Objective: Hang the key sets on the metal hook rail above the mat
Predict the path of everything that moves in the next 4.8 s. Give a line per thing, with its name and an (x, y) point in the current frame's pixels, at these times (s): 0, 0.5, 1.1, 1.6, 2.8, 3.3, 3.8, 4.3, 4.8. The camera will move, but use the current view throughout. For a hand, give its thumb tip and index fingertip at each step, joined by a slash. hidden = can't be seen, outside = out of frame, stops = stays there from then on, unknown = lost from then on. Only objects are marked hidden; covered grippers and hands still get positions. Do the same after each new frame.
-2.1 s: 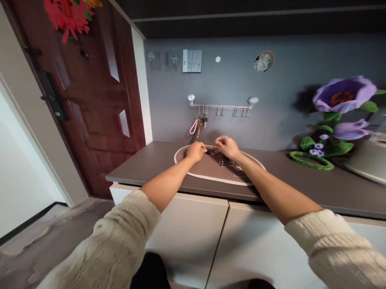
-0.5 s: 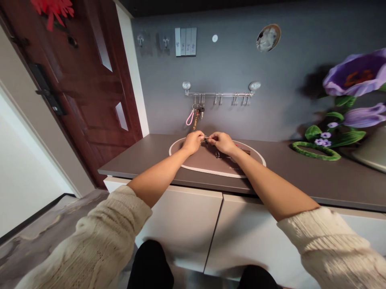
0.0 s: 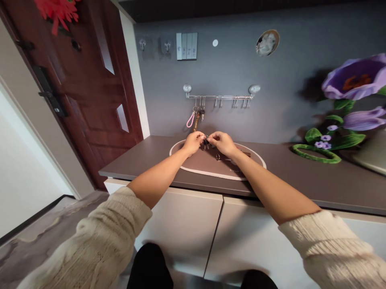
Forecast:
small black-headed key set: (205, 144) (208, 142) (213, 129) (211, 110) (206, 113) stops
left hand: (203, 137)/(206, 138) (204, 136)/(206, 137) (203, 140)/(204, 143) (203, 140)/(205, 143) (204, 140)/(204, 144) (204, 140)/(205, 143) (207, 141)/(208, 143) (213, 148)/(215, 151) (217, 155)/(219, 157)
right hand: (208, 139)/(209, 140) (211, 138)/(212, 139) (216, 125)/(217, 126) (214, 106)/(213, 108) (209, 109)/(207, 109) (209, 111)/(208, 112) (216, 120)/(215, 122) (228, 140)/(224, 141) (225, 147)/(221, 147)

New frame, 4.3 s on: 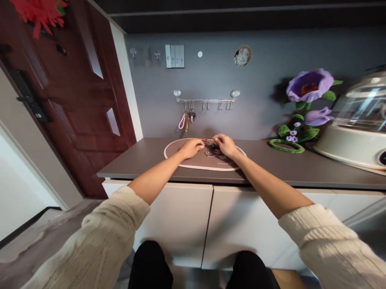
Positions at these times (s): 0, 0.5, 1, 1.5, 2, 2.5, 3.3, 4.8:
silver key on a ring: (209, 153) (209, 153) (204, 147) (204, 145) (207, 143) (213, 126) (204, 114) (204, 115)
left hand: (203, 146)/(205, 148) (206, 151)/(208, 153) (202, 145)/(203, 146) (203, 141)/(202, 142) (206, 139)/(206, 140) (203, 128)/(204, 133) (201, 132)/(201, 138) (204, 138)/(205, 140)
right hand: (215, 138)/(212, 139) (213, 145)/(210, 145) (211, 145)/(208, 145) (207, 143)/(204, 142) (209, 139)/(209, 142) (215, 124)/(215, 126) (207, 109)/(206, 110) (214, 117)/(213, 118)

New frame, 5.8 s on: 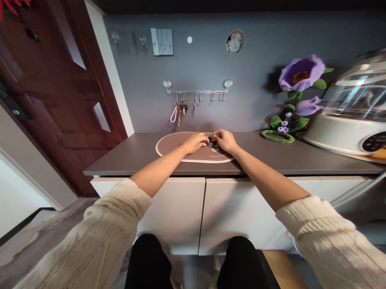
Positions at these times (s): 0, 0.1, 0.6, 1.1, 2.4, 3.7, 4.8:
key set with red cord: (212, 142) (212, 142) (213, 141) (208, 139) (199, 131) (202, 130) (202, 106)
left hand: (206, 144)/(209, 144) (206, 145)/(210, 145) (206, 146)/(206, 148) (202, 136)/(203, 139) (197, 122)/(196, 126) (201, 129)/(199, 130) (189, 130)/(189, 134)
right hand: (215, 136)/(212, 136) (215, 136)/(213, 136) (215, 136)/(213, 137) (215, 136)/(213, 137) (203, 129)/(200, 129) (205, 118)/(205, 121) (204, 95)/(203, 96)

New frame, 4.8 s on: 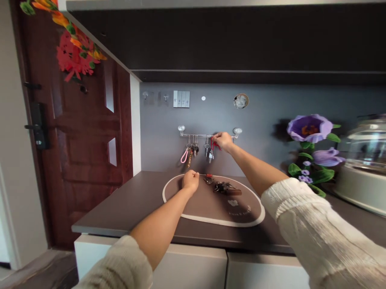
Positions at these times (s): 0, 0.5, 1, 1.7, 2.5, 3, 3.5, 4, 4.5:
bunch of silver keys: (217, 186) (217, 186) (217, 186) (217, 186) (217, 186) (213, 185) (208, 183) (206, 178) (207, 175)
right hand: (213, 139)/(212, 140) (215, 143)/(213, 142) (214, 149)/(214, 145) (209, 167)/(208, 167) (210, 180)/(206, 181) unknown

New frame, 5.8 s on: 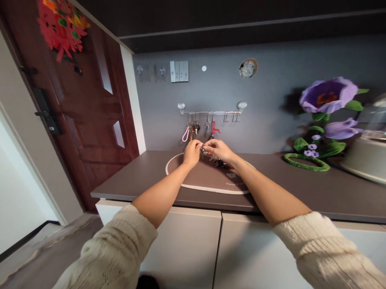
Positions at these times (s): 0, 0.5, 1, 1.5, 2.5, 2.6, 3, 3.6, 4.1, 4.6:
bunch of silver keys: (203, 150) (206, 150) (218, 136) (223, 128) stops
left hand: (200, 144)/(202, 146) (202, 143)/(204, 145) (207, 149)/(207, 154) (208, 150)/(207, 156) (208, 151)/(207, 156) (209, 151)/(208, 156) (212, 157)/(215, 157) (213, 162)/(217, 163) (212, 155)/(214, 156) (212, 150)/(213, 150)
right hand: (203, 147)/(205, 148) (206, 145)/(208, 148) (218, 131)/(220, 135) (227, 122)/(226, 123) (228, 134)/(228, 133) (228, 136)/(228, 136) (224, 156)/(224, 156) (228, 162)/(226, 162) (228, 161)/(226, 162) (225, 156)/(224, 155)

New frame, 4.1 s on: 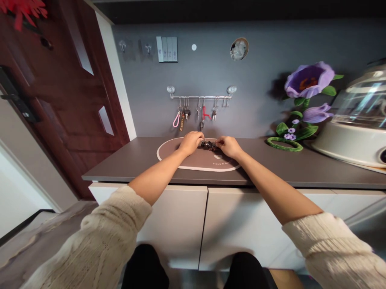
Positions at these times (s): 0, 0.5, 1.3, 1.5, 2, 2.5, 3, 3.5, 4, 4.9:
keys with brown leather fob: (210, 146) (206, 142) (207, 141) (208, 140) (214, 136) (224, 119) (221, 116) (219, 119) (219, 120) (216, 120)
right hand: (217, 144)/(215, 145) (214, 139)/(213, 138) (209, 136)/(210, 137) (210, 135)/(210, 136) (217, 130)/(217, 132) (226, 110)/(227, 110) (222, 107)/(222, 107) (223, 111)/(222, 112) (222, 112)/(222, 111) (210, 144)/(210, 144)

